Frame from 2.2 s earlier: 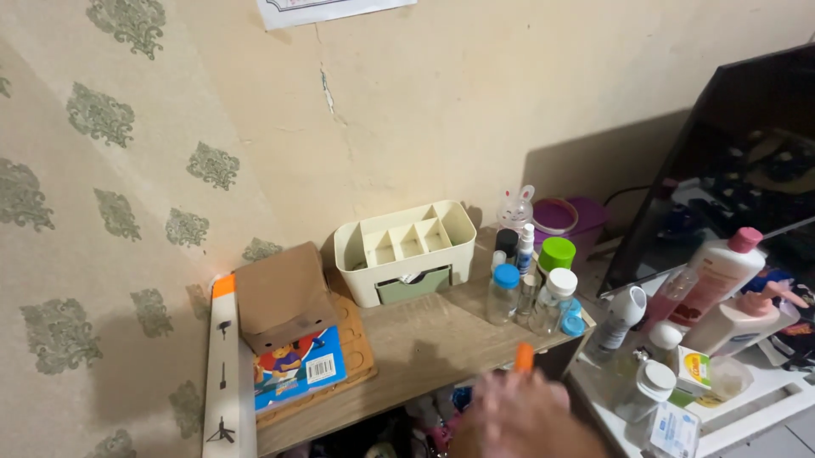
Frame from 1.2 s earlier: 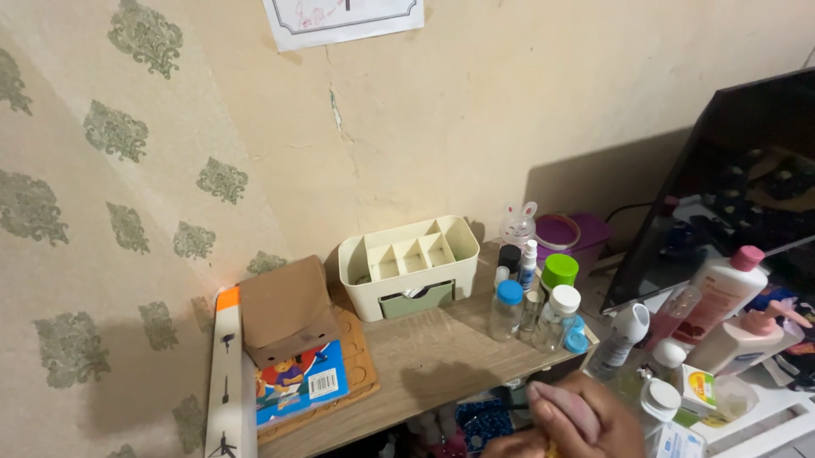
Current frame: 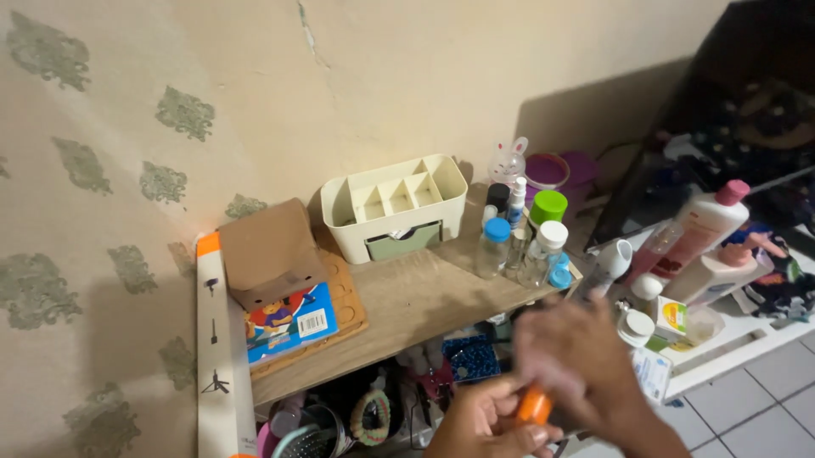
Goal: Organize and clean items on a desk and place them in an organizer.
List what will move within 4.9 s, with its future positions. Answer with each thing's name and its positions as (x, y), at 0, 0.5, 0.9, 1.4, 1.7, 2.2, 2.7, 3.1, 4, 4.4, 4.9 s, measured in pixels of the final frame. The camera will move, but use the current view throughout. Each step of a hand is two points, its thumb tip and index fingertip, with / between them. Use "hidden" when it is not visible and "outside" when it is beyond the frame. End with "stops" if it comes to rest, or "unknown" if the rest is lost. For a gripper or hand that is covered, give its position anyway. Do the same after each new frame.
orange and yellow roll-on tube: (536, 402) (540, 382) (537, 399) (562, 393) (603, 395) (593, 335) (521, 371) (523, 377) (537, 360) (536, 355) (536, 362)
pink cleaning cloth: (548, 363) (551, 332) (540, 353) (584, 349) (625, 363) (543, 416) (543, 343) (546, 348) (560, 328) (562, 325) (557, 330)
left hand: (539, 427)/(550, 390) (534, 425)/(537, 363) (521, 405)/(537, 378) (539, 424)/(545, 391) (537, 394)/(579, 422) (541, 408)/(549, 376) (516, 392)/(525, 364) (518, 407)/(531, 369) (515, 399)/(528, 365) (509, 400)/(523, 357) (513, 402)/(526, 356)
right hand: (541, 370)/(528, 342) (535, 344)/(519, 314) (535, 358)/(507, 326) (574, 331)/(563, 323) (659, 322)/(628, 317) (519, 415)/(516, 377) (534, 344)/(527, 322) (537, 351)/(526, 324) (548, 341)/(539, 309) (554, 332)/(547, 292) (548, 332)/(545, 298)

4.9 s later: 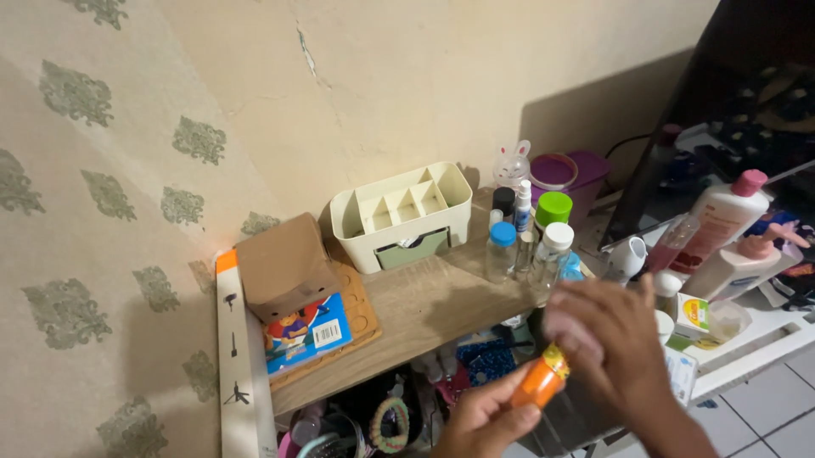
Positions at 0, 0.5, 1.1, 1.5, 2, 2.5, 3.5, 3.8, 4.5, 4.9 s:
orange and yellow roll-on tube: (551, 366) (528, 384) (516, 383) (555, 312) (544, 356) (522, 347) (517, 414) (505, 432) (523, 385) (523, 413)
pink cleaning cloth: (572, 333) (539, 364) (529, 361) (507, 371) (592, 377) (557, 398) (516, 373) (506, 403) (558, 331) (530, 380)
left hand: (529, 408)/(542, 361) (531, 411)/(542, 369) (515, 398)/(526, 381) (516, 406)/(526, 397) (517, 366)/(537, 354) (508, 360)/(507, 327) (503, 372)/(516, 400) (509, 372)/(525, 388) (503, 374)/(526, 392) (530, 389)/(551, 383)
right hand: (563, 335)/(558, 301) (530, 367)/(521, 332) (523, 368)/(510, 343) (499, 385)/(490, 340) (595, 359)/(606, 352) (565, 405)/(552, 385) (510, 379)/(496, 336) (503, 376)/(481, 357) (552, 322)/(534, 294) (519, 392)/(506, 345)

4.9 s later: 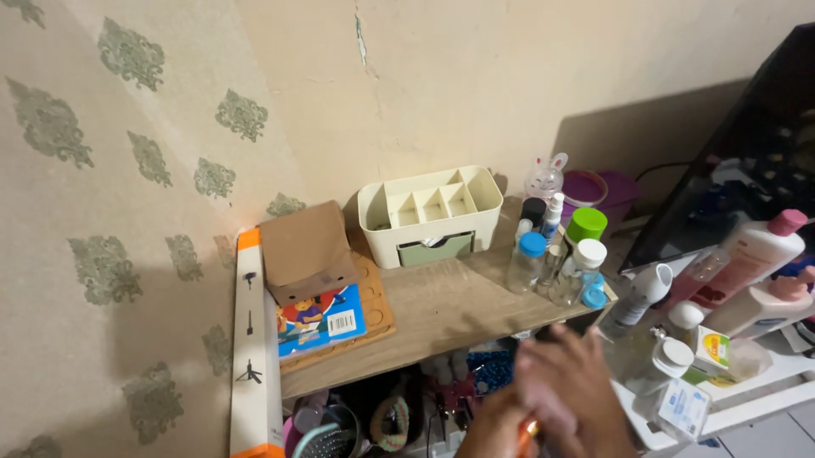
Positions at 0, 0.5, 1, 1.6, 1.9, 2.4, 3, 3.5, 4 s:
orange and yellow roll-on tube: (530, 427) (566, 436) (583, 403) (572, 330) (555, 443) (536, 425) (591, 412) (600, 354) (555, 396)
pink cleaning cloth: (544, 394) (619, 387) (667, 373) (546, 396) (577, 405) (553, 403) (656, 394) (548, 427) (592, 370)
left hand: (539, 404)/(560, 401) (556, 417)/(589, 415) (573, 450)/(584, 401) (544, 433)/(553, 413) (539, 405)/(566, 413) (548, 444)/(563, 426) (540, 410)/(590, 424) (551, 419)/(553, 393) (553, 424)/(557, 386)
right hand: (531, 405)/(522, 357) (604, 375)/(604, 373) (685, 350)/(678, 354) (547, 391)/(538, 359) (577, 403)/(566, 362) (540, 416)/(532, 373) (648, 394)/(656, 362) (542, 407)/(533, 384) (578, 376)/(575, 338)

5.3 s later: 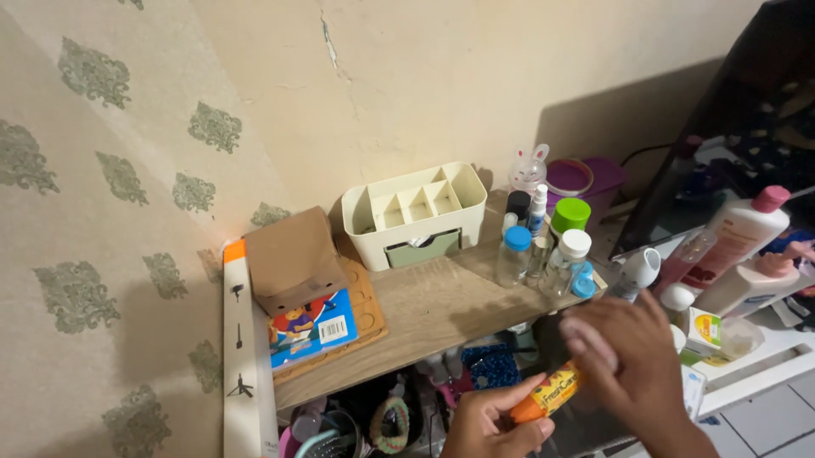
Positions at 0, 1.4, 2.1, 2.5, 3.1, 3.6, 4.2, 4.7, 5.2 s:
orange and yellow roll-on tube: (555, 388) (594, 407) (606, 416) (606, 350) (536, 420) (501, 371) (515, 428) (498, 414) (506, 394)
pink cleaning cloth: (590, 341) (661, 379) (661, 385) (545, 435) (565, 399) (546, 428) (505, 364) (505, 375) (591, 354)
left hand: (545, 426)/(549, 381) (543, 405)/(552, 389) outside/(577, 416) (542, 432)/(552, 408) (540, 433)/(542, 419) (476, 369)/(466, 337) (491, 378)/(517, 368) (483, 365)/(505, 337) (484, 366)/(506, 353)
right hand: (570, 348)/(562, 328) (655, 359)/(657, 361) (629, 352)/(639, 367) (531, 416)/(526, 396) (539, 400)/(540, 369) (531, 421)/(545, 410) (493, 372)/(486, 319) (501, 378)/(486, 324) (584, 346)/(581, 303)

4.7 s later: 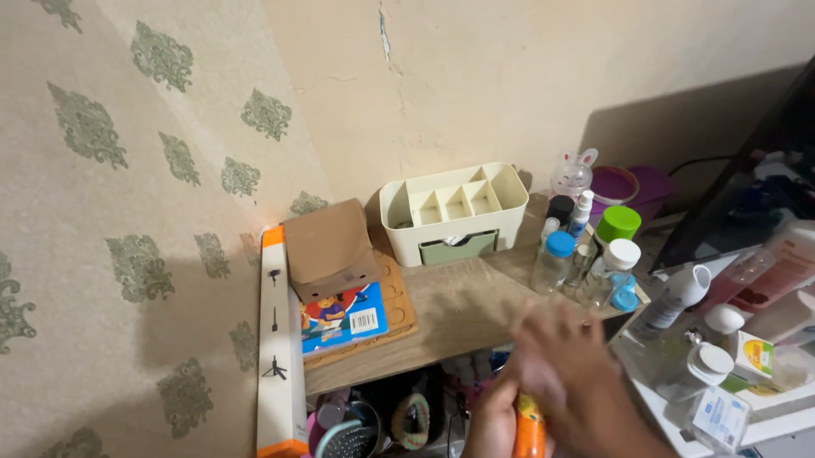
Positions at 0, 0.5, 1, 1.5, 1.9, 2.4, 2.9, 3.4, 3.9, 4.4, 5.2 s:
orange and yellow roll-on tube: (528, 413) (537, 394) (569, 397) (553, 409) (580, 410) (563, 354) (465, 293) (459, 269) (470, 252) (467, 248) (451, 288)
pink cleaning cloth: (539, 375) (633, 362) (626, 385) (619, 386) (630, 377) (582, 382) (500, 391) (479, 356) (460, 326) (453, 305) (456, 308)
left hand: (515, 363)/(539, 337) (516, 364)/(539, 354) (563, 393)/(569, 392) (539, 384)/(576, 431) (580, 427)/(566, 410) (556, 367)/(547, 379) (453, 293)/(482, 278) (448, 271)/(474, 265) (444, 280)/(471, 272) (436, 283)/(455, 297) (430, 289)/(453, 281)
right hand: (533, 378)/(522, 322) (626, 352)/(625, 309) (644, 330)/(623, 328) (649, 353)/(627, 349) (598, 356)/(602, 378) (570, 316)/(568, 329) (485, 401)/(478, 357) (476, 361)/(465, 311) (449, 318)/(449, 268) (444, 307)/(433, 263) (457, 300)/(447, 257)

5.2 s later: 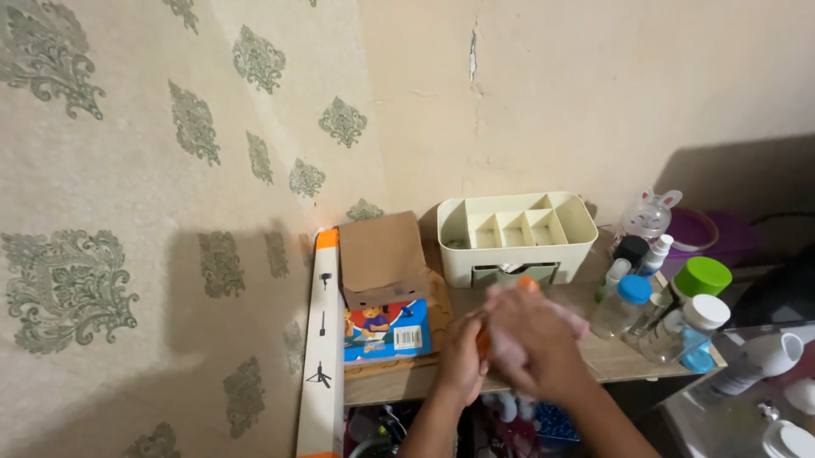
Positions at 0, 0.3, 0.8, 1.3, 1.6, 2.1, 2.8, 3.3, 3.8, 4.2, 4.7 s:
orange and yellow roll-on tube: (500, 321) (497, 342) (543, 294) (501, 337) (524, 312) (510, 333) (515, 350) (531, 322) (500, 331) (474, 297) (501, 184)
pink cleaning cloth: (509, 346) (520, 328) (517, 349) (522, 337) (520, 336) (537, 328) (550, 348) (558, 335) (527, 330) (551, 328) (537, 327)
left hand: (478, 318)/(502, 313) (497, 316)/(519, 315) (491, 313)/(513, 313) (491, 306)/(506, 320) (491, 308)/(507, 317) (500, 318)/(520, 316) (508, 339)/(534, 332) (509, 329)/(519, 317) (508, 343)/(512, 317) (462, 329)/(442, 315) (498, 186)/(499, 165)
right hand: (511, 338)/(506, 291) (527, 304)/(528, 268) (515, 350)/(509, 301) (511, 346)/(498, 302) (509, 347)/(496, 306) (533, 311)/(521, 278) (533, 342)/(553, 310) (560, 319)/(573, 289) (517, 334)/(508, 292) (544, 324)/(552, 288) (527, 334)/(526, 294)

